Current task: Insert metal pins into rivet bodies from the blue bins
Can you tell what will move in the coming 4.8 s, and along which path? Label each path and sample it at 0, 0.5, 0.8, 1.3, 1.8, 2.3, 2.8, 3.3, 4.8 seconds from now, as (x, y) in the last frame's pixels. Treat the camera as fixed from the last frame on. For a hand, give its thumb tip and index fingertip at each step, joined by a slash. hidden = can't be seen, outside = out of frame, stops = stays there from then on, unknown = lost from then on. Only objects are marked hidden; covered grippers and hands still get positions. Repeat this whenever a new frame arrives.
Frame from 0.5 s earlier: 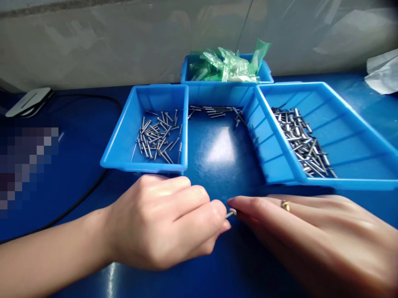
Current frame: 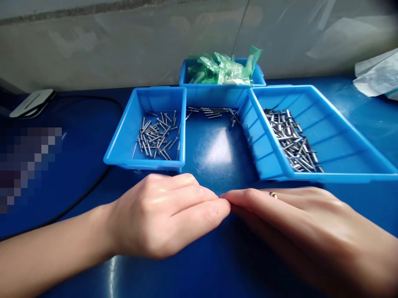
silver blind rivet with pin: (220, 229) (210, 261) (226, 207) (219, 200) (225, 205) (220, 202) (223, 204) (231, 245) (231, 207)
left hand: (207, 210)/(226, 214) (215, 220)/(211, 232) (217, 204)/(207, 215) (208, 195)/(197, 212) (220, 212)/(205, 213) (213, 202)/(192, 215) (219, 202)/(201, 212) (222, 230)/(230, 230) (209, 198)/(195, 211)
right hand: (251, 208)/(240, 233) (239, 205)/(243, 232) (251, 198)/(241, 226) (255, 197)/(250, 229) (255, 196)/(244, 233) (241, 195)/(249, 228) (237, 233)/(247, 229) (257, 204)/(243, 239) (254, 217)/(261, 239)

